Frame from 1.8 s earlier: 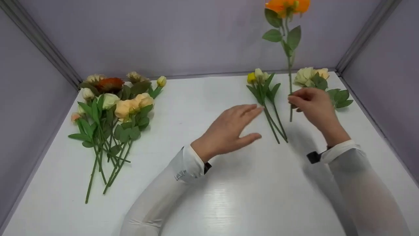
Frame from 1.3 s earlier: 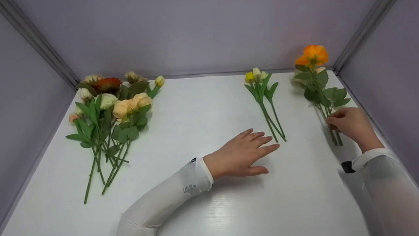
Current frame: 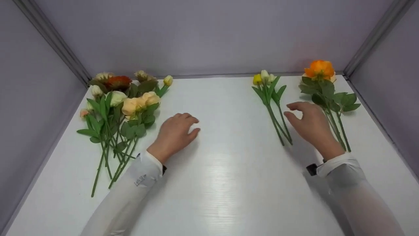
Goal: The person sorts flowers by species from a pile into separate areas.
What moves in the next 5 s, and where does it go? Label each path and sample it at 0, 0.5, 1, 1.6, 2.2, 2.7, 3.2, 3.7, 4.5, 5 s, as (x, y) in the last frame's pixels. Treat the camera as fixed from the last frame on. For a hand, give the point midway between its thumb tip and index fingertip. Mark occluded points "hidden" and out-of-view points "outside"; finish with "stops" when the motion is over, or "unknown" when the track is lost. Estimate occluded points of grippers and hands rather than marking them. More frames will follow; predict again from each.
peach rose: (139, 125) (139, 125) (140, 124) (145, 115) (162, 81) (206, 61) (202, 62) (204, 63) (297, 53) (308, 97)
left hand: (200, 125) (130, 139) (138, 145) (144, 137) (169, 107) (213, 94) (212, 92) (215, 93) (264, 131) (266, 139)
right hand: (285, 109) (221, 128) (208, 139) (210, 137) (215, 129) (226, 121) (223, 121) (226, 119) (303, 105) (322, 126)

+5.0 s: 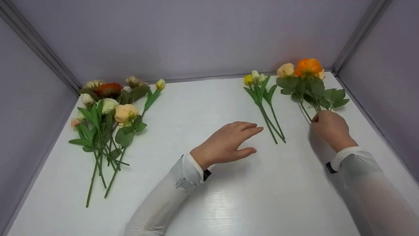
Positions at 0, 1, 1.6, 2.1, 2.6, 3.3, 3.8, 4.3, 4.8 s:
pale yellow tulip: (148, 104) (148, 104) (148, 104) (148, 104) (148, 105) (155, 103) (171, 87) (187, 75) (189, 76)
left hand: (259, 138) (246, 129) (179, 110) (141, 114) (141, 114) (152, 109) (173, 93) (192, 82) (196, 81)
right hand: (313, 123) (303, 108) (232, 114) (196, 141) (189, 146) (193, 140) (201, 127) (207, 115) (207, 114)

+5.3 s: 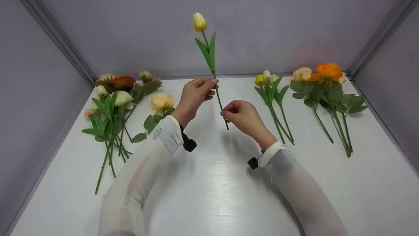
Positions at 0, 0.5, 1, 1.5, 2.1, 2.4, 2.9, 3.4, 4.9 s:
pale yellow tulip: (213, 71) (250, 77) (261, 103) stops
peach rose: (150, 127) (150, 127) (150, 127) (150, 127) (150, 127) (150, 127) (150, 127) (151, 130) (183, 91)
left hand: (218, 82) (243, 103) (247, 136) (245, 139) (234, 125) (213, 111) (157, 122) (144, 139) (184, 107)
right hand: (223, 113) (262, 112) (274, 127) (273, 128) (264, 106) (247, 104) (230, 115) (215, 133) (224, 126)

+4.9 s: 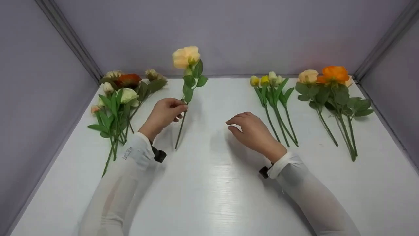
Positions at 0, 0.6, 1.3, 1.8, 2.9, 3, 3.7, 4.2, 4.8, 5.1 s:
peach rose: (189, 90) (219, 63) (215, 64) (282, 41) (332, 100) (331, 100) (328, 98) stops
left hand: (189, 106) (227, 86) (226, 85) (267, 109) unknown
right hand: (229, 125) (234, 118) (236, 115) (288, 96) (336, 130) (337, 131) (315, 110) (254, 114) (193, 137) (189, 141)

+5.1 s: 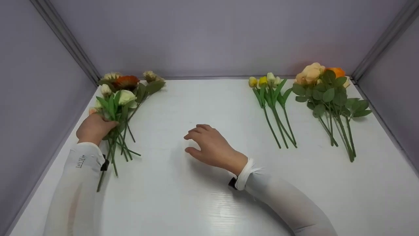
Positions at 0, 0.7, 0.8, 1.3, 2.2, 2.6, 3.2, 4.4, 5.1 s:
white tulip: (113, 117) (114, 119) (111, 118) (130, 96) (197, 77) (195, 78) (238, 71) (270, 107) (269, 104)
left hand: (117, 126) (118, 124) (116, 124) (136, 101) (205, 86) (204, 87) (234, 97) (256, 153) (189, 117)
right hand: (188, 143) (192, 141) (193, 140) (205, 124) (219, 120) (222, 115) (254, 110) (281, 128) (257, 110)

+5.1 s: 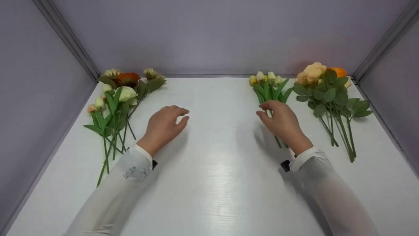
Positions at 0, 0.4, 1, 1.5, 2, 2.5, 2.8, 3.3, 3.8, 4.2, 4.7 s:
pale green tulip: (104, 132) (104, 132) (104, 133) (103, 132) (112, 114) (182, 89) (216, 87) (221, 88) (222, 89) (262, 86) (281, 104)
left hand: (189, 115) (110, 117) (106, 137) (105, 136) (113, 116) (183, 94) (216, 91) (222, 93) (225, 93) (249, 110) (279, 153)
right hand: (258, 109) (229, 119) (216, 131) (217, 132) (219, 130) (225, 124) (225, 122) (226, 123) (232, 121) (266, 114) (287, 124)

